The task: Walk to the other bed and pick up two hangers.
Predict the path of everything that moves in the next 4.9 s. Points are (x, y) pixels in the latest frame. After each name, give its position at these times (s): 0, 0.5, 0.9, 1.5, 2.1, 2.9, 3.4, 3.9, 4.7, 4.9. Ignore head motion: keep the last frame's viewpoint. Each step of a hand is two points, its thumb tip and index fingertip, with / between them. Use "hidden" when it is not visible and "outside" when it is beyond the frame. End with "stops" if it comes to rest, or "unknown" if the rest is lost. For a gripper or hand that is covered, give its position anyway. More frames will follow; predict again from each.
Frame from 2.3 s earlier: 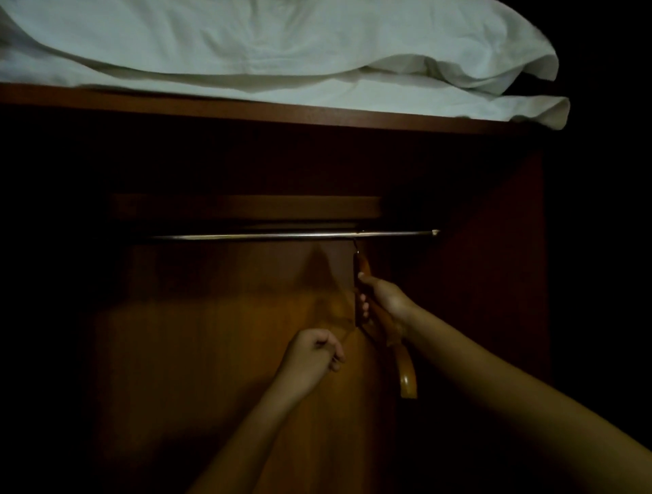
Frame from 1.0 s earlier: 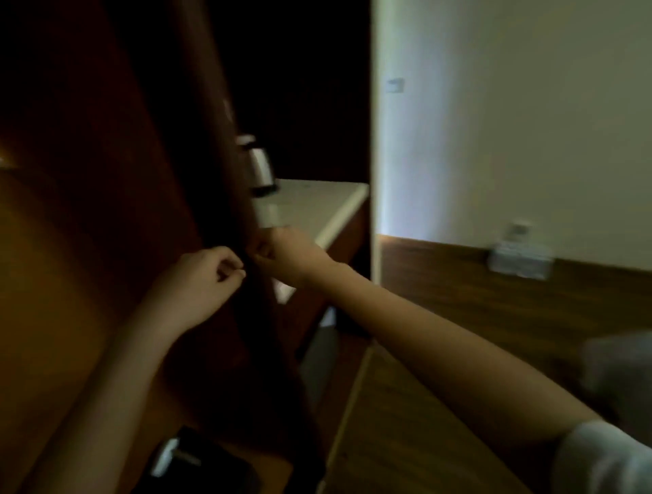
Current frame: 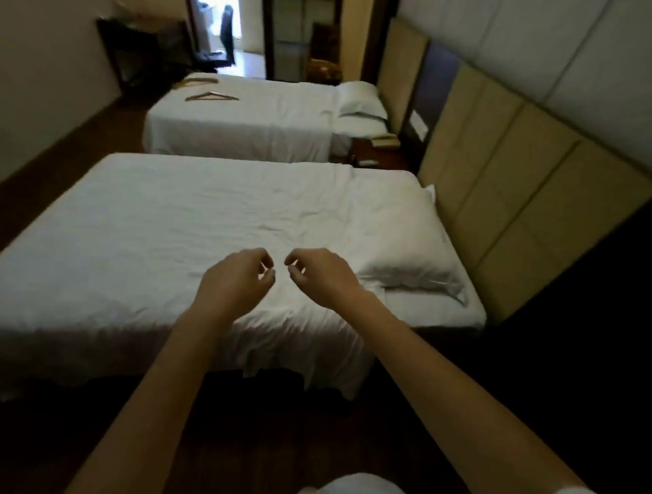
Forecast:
left hand: (273, 267)/(270, 264) (348, 292)/(347, 288) (104, 331)/(108, 326) outside outside outside outside outside outside outside
right hand: (290, 267)/(286, 264) (377, 300)/(375, 298) (165, 315)/(164, 313) outside outside outside outside outside outside (9, 51)/(14, 55)

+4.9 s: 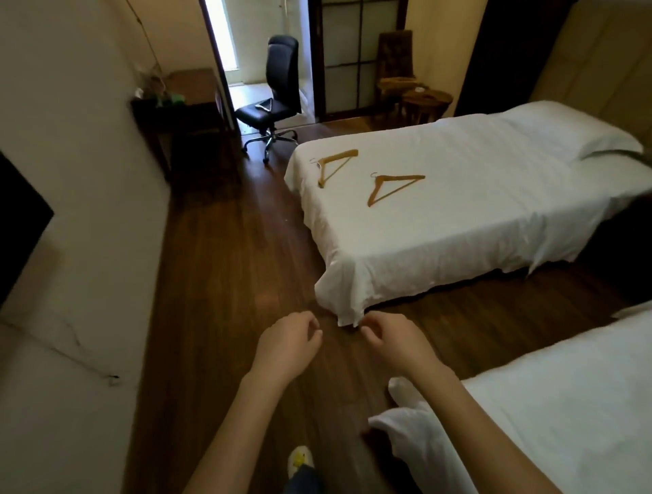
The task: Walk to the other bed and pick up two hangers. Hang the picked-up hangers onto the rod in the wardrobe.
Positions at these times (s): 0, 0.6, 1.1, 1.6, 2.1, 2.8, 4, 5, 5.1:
thick light wooden hanger: (334, 163) (334, 163) (334, 163) (334, 163) (327, 162) (388, 95) (366, 59) (291, 197) (303, 246)
brown wooden hanger: (389, 184) (389, 184) (389, 184) (389, 184) (383, 185) (403, 111) (337, 74) (164, 283) (159, 349)
left hand: (323, 327)/(321, 323) (315, 167)/(314, 170) (325, 124)/(325, 128) (335, 149)/(328, 152) (327, 169)/(320, 172) (382, 102)/(381, 102) (351, 58)/(356, 68) (270, 220)/(281, 217) (281, 273)/(295, 274)
right hand: (360, 326)/(355, 323) (332, 173)/(331, 176) (336, 132)/(336, 136) (355, 153)/(364, 154) (374, 185)/(379, 187) (392, 110)/(389, 111) (337, 61)/(331, 67) (190, 284)/(189, 276) (192, 349)/(191, 336)

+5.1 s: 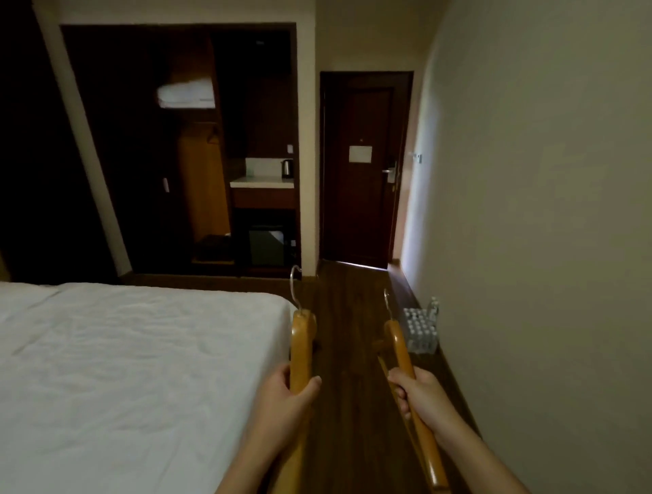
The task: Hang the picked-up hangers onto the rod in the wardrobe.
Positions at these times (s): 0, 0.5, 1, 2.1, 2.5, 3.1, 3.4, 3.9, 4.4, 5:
thick light wooden hanger: (301, 362) (334, 254) (313, 214) (244, 190) (208, 180) (188, 160) (183, 151) (184, 133) (191, 130) (193, 133)
brown wooden hanger: (404, 367) (398, 262) (354, 219) (253, 187) (219, 182) (201, 164) (196, 152) (191, 132) (197, 128) (199, 132)
left hand: (322, 371)/(312, 365) (341, 260)/(339, 265) (321, 222)/(319, 220) (250, 186)/(243, 187) (213, 179)/(209, 178) (192, 162)/(190, 161) (187, 151)/(186, 153) (189, 132)/(189, 134) (197, 129)/(198, 130) (199, 132)/(199, 133)
right hand: (388, 374)/(392, 384) (391, 267)/(391, 269) (350, 222)/(350, 223) (253, 184)/(255, 186) (218, 180)/(219, 181) (199, 165)/(200, 164) (194, 153)/(194, 152) (191, 130)/(190, 131) (198, 127)/(196, 126) (199, 130)/(198, 130)

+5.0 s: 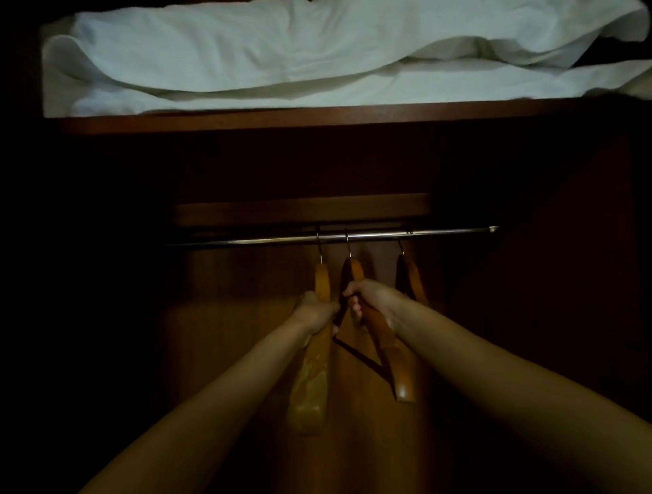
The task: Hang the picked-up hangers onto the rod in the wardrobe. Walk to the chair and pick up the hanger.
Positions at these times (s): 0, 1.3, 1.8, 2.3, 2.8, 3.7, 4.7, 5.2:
thick light wooden hanger: (321, 321) (305, 357) hidden hidden hidden hidden hidden hidden
brown wooden hanger: (367, 309) (337, 337) hidden hidden hidden hidden hidden hidden
left hand: (336, 306)/(338, 309) (370, 260)/(345, 244) unknown
right hand: (346, 296)/(353, 298) (396, 280)/(404, 277) unknown

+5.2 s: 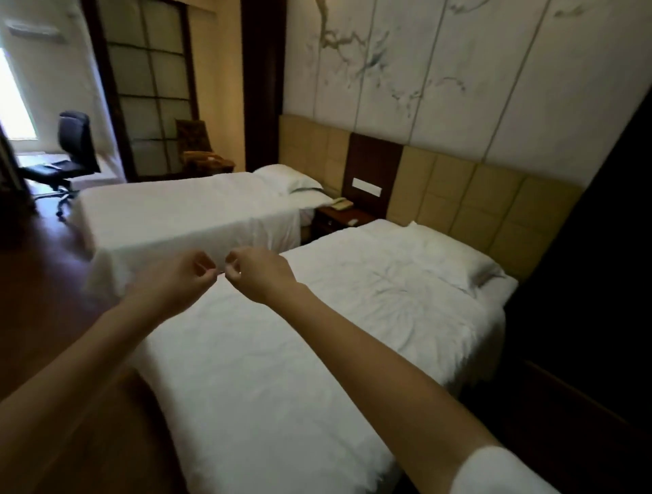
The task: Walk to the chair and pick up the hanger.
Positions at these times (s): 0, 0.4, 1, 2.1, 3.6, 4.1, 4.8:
left hand: (216, 271)/(212, 274) (188, 268)/(192, 271) outside outside outside (16, 113)/(18, 116) (65, 106)/(68, 107)
right hand: (229, 267)/(232, 265) (205, 276)/(215, 269) outside/(1, 240) outside outside (30, 118)/(35, 120) (74, 108)/(79, 110)

